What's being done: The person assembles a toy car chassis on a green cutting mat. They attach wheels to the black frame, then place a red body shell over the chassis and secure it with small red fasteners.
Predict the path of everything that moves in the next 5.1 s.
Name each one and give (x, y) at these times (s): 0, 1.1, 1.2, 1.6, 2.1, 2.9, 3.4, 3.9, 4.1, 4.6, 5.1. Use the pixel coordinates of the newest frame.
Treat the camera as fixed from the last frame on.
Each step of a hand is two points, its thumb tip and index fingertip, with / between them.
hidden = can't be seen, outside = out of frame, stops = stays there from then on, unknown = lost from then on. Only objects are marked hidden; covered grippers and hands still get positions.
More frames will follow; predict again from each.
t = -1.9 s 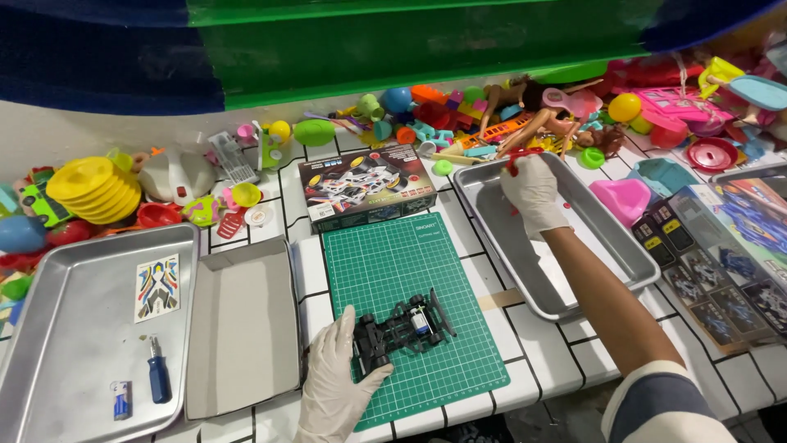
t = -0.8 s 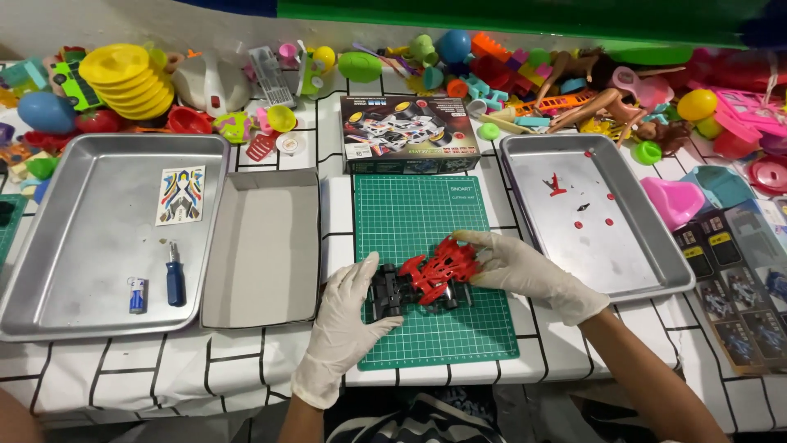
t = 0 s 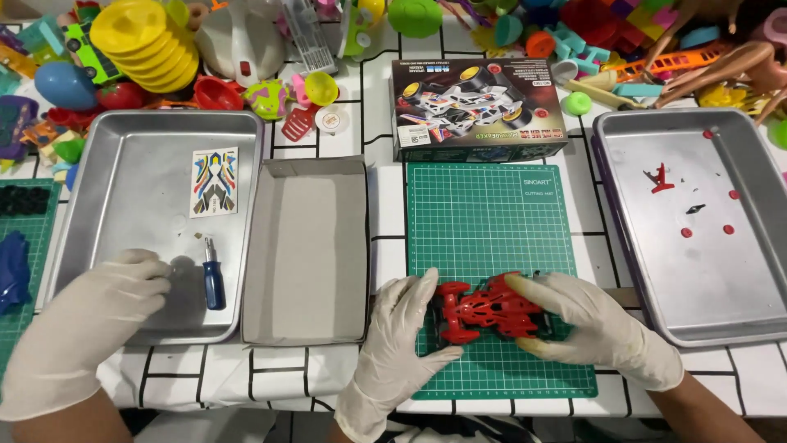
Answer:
left hand: (466, 351)/(434, 273) (462, 359)/(431, 274) (465, 362)/(433, 276) (469, 364)/(435, 276) (465, 366)/(431, 276) (463, 365)/(427, 277) (464, 366)/(428, 278) (463, 363)/(429, 277) (462, 367)/(429, 280) (463, 358)/(454, 296) (461, 354)/(453, 293)
right hand: (517, 333)/(513, 274) (514, 335)/(496, 292) (517, 336)/(497, 290) (524, 335)/(503, 290) (518, 339)/(502, 304) (521, 342)/(498, 302) (520, 343)/(496, 305) (520, 342)/(496, 305) (518, 344)/(498, 307) (513, 350)/(499, 306) (547, 308)/(544, 281)

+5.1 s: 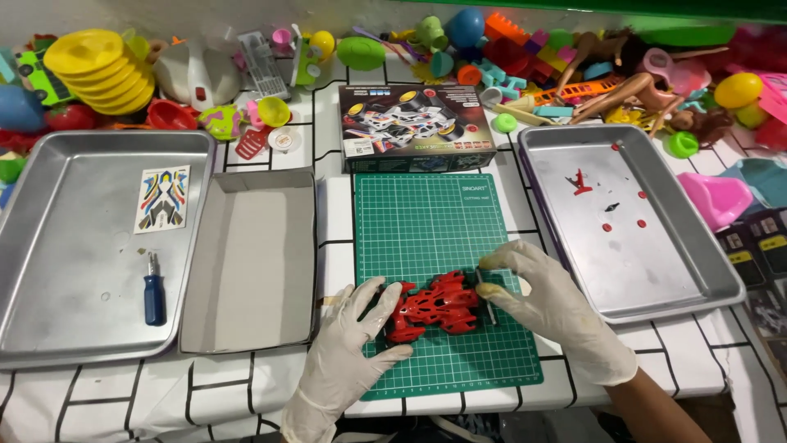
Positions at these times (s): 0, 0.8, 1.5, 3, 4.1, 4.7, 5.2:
black toy car chassis: (437, 310) (437, 311) (435, 313) (430, 311) (435, 305) (454, 297) (453, 304)
red car body shell: (432, 308) (433, 308) (432, 309) (429, 309) (433, 301) (447, 312) (447, 320)
small red rear spoiler: (579, 185) (577, 184) (478, 282) (464, 281) (478, 270) (470, 323) (465, 334)
left hand: (410, 349)/(399, 288) (413, 356)/(387, 275) (414, 354)/(388, 280) (416, 345)/(389, 281) (420, 362)/(392, 276) (464, 332)/(460, 268) (466, 329)/(462, 283)
right hand: (483, 291)/(480, 269) (581, 182)/(590, 190) (484, 287)/(480, 280) (512, 283)/(485, 301) (473, 278)/(481, 279) (458, 326)/(466, 277) (454, 334)/(460, 292)

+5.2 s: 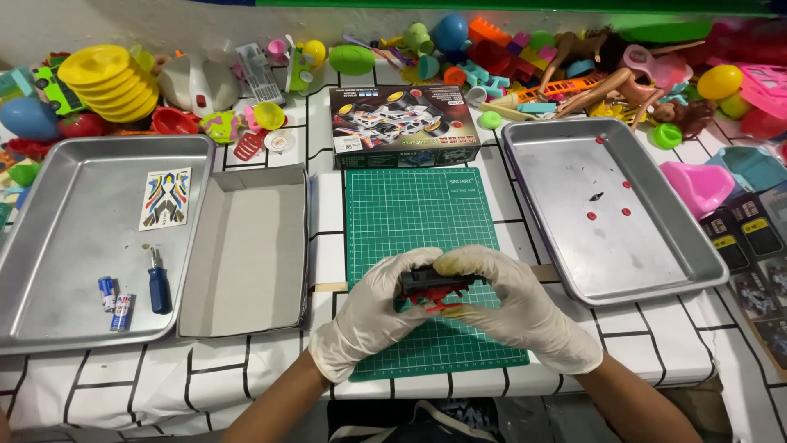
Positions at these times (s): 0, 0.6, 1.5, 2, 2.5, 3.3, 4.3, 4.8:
black toy car chassis: (435, 279) (426, 283) (417, 273) (418, 273) (422, 273) (425, 296) (424, 286) (419, 281)
red car body shell: (430, 294) (425, 299) (417, 291) (413, 296) (415, 299) (417, 315) (423, 304) (423, 290)
small red rear spoiler: (448, 306) (439, 308) (436, 293) (431, 295) (434, 299) (439, 320) (444, 307) (413, 243)
small black body clip: (595, 197) (567, 212) (499, 249) (441, 270) (435, 272) hidden hidden hidden
left hand: (448, 303)/(443, 259) (446, 298)/(435, 262) (416, 299)/(412, 258) (428, 299)/(417, 259) (434, 293)/(417, 259) (449, 311)/(440, 292) (446, 307)/(428, 265) (420, 269)/(402, 249)
right hand: (437, 308)/(441, 266) (550, 202)/(552, 182) (510, 259)/(505, 244) (444, 278)/(443, 264) (439, 283)/(441, 279) (450, 307)/(429, 262) (455, 288)/(448, 266) (583, 194)/(579, 183)

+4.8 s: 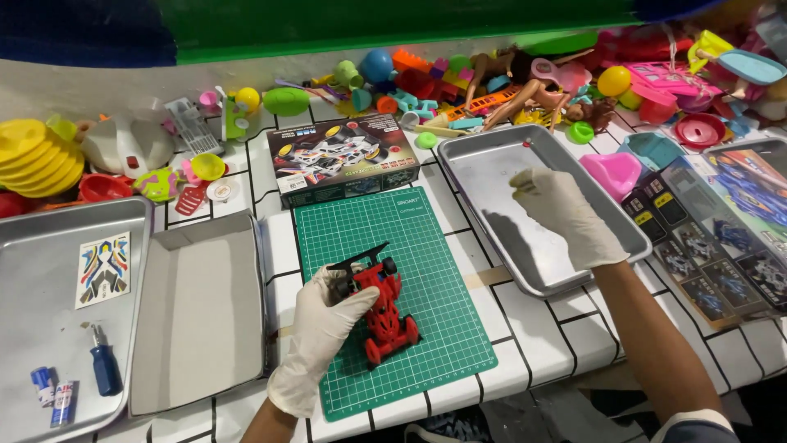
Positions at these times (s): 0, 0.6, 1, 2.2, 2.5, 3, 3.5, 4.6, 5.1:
black toy car chassis: (379, 305) (380, 322) (382, 325) (388, 322) (391, 324) (390, 321) (389, 317) (389, 300) (392, 301)
small red rear spoiler: (366, 269) (361, 274) (367, 275) (379, 279) (380, 282) (380, 280) (380, 274) (376, 259) (377, 258)
small red round fastener: hidden hidden hidden (408, 247) (405, 252) (403, 249) (404, 258) (392, 244) (394, 243)
small red round fastener: hidden hidden hidden hidden hidden hidden hidden (439, 300) (434, 326)
left hand: (377, 294)/(358, 277) (385, 303)/(336, 265) (407, 319)/(345, 233) (409, 354)/(355, 279) (409, 366)/(357, 274) (409, 361)/(356, 275) (409, 359)/(346, 280) (408, 375)/(355, 271) (409, 373)/(357, 272)
right hand: (518, 196)/(512, 186) (541, 206)/(526, 206) (537, 213)/(525, 210) (412, 264)/(404, 237) (408, 268)/(398, 242) (406, 268)/(398, 233) (447, 252)/(444, 221) (450, 315)/(442, 290) (443, 339)/(432, 294)

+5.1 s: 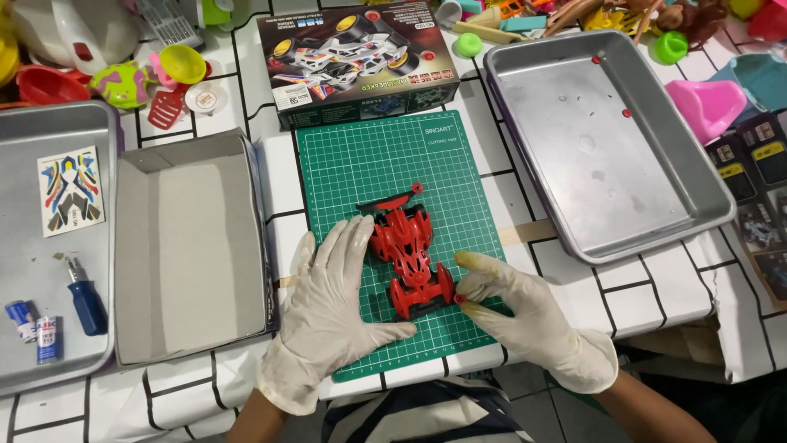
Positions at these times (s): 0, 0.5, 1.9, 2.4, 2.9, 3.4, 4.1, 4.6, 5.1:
black toy car chassis: (407, 256) (401, 256) (405, 262) (415, 257) (417, 256) (416, 257) (417, 259) (418, 242) (414, 260)
red car body shell: (408, 258) (403, 257) (412, 257) (420, 253) (421, 253) (420, 254) (421, 255) (418, 236) (416, 244)
small red rear spoiler: (392, 203) (377, 208) (361, 261) hidden hidden hidden hidden hidden hidden
small red round fastener: (417, 188) (399, 188) hidden hidden hidden hidden hidden hidden hidden
small red round fastener: (460, 298) (461, 287) (457, 219) (456, 214) (456, 215) (455, 215) (457, 217) (414, 185) (402, 191)
small red round fastener: (627, 113) (627, 113) (542, 201) (477, 273) (475, 278) (473, 275) (473, 282) (467, 219) (461, 216)
left hand: (420, 334)/(368, 221) (428, 341)/(354, 224) (401, 319)/(347, 207) (400, 292)/(397, 241) (401, 288)/(396, 243) (401, 287)/(396, 241) (400, 288)/(395, 242) (441, 293)/(384, 239) (415, 289)/(403, 233)
right hand: (465, 305)/(458, 255) (505, 307)/(513, 264) (542, 211)/(538, 197) (481, 285)/(476, 268) (474, 283)/(472, 270) (477, 283)/(473, 265) (487, 299)/(495, 274) (631, 117)/(627, 107) (597, 67)/(593, 58)

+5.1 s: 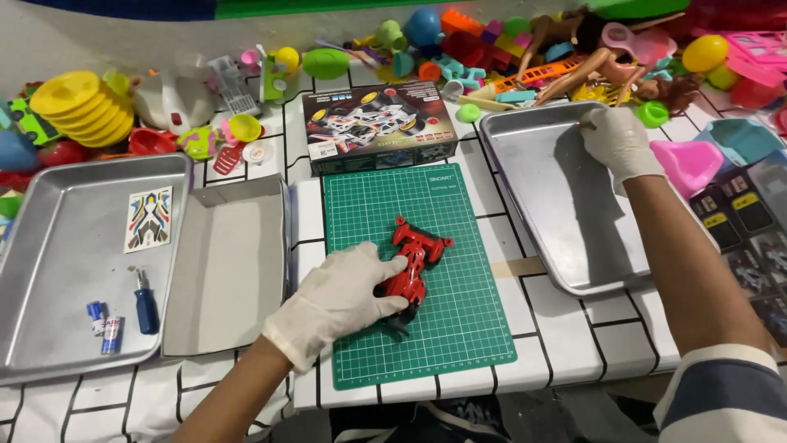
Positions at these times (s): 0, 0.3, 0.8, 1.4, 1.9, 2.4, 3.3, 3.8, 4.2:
black toy car chassis: (408, 278) (426, 271) stops
small red round fastener: (448, 242) (442, 221) stops
small red round fastener: hidden hidden hidden (489, 279) (470, 312) stops
left hand: (407, 301)/(402, 257) (446, 289)/(412, 281) (414, 291)/(400, 255) (413, 303)/(428, 268) (409, 294)/(427, 268) (411, 292)/(428, 267) (411, 293)/(428, 266) (411, 294)/(427, 269) (447, 273)/(394, 297)
right hand: (584, 129)/(581, 122) (588, 130)/(582, 127) (596, 126)/(590, 118) (496, 292)/(489, 260) (473, 320)/(468, 295) (470, 318)/(468, 304) (481, 325)/(482, 295) (535, 340)/(503, 286) (591, 250)/(566, 247)

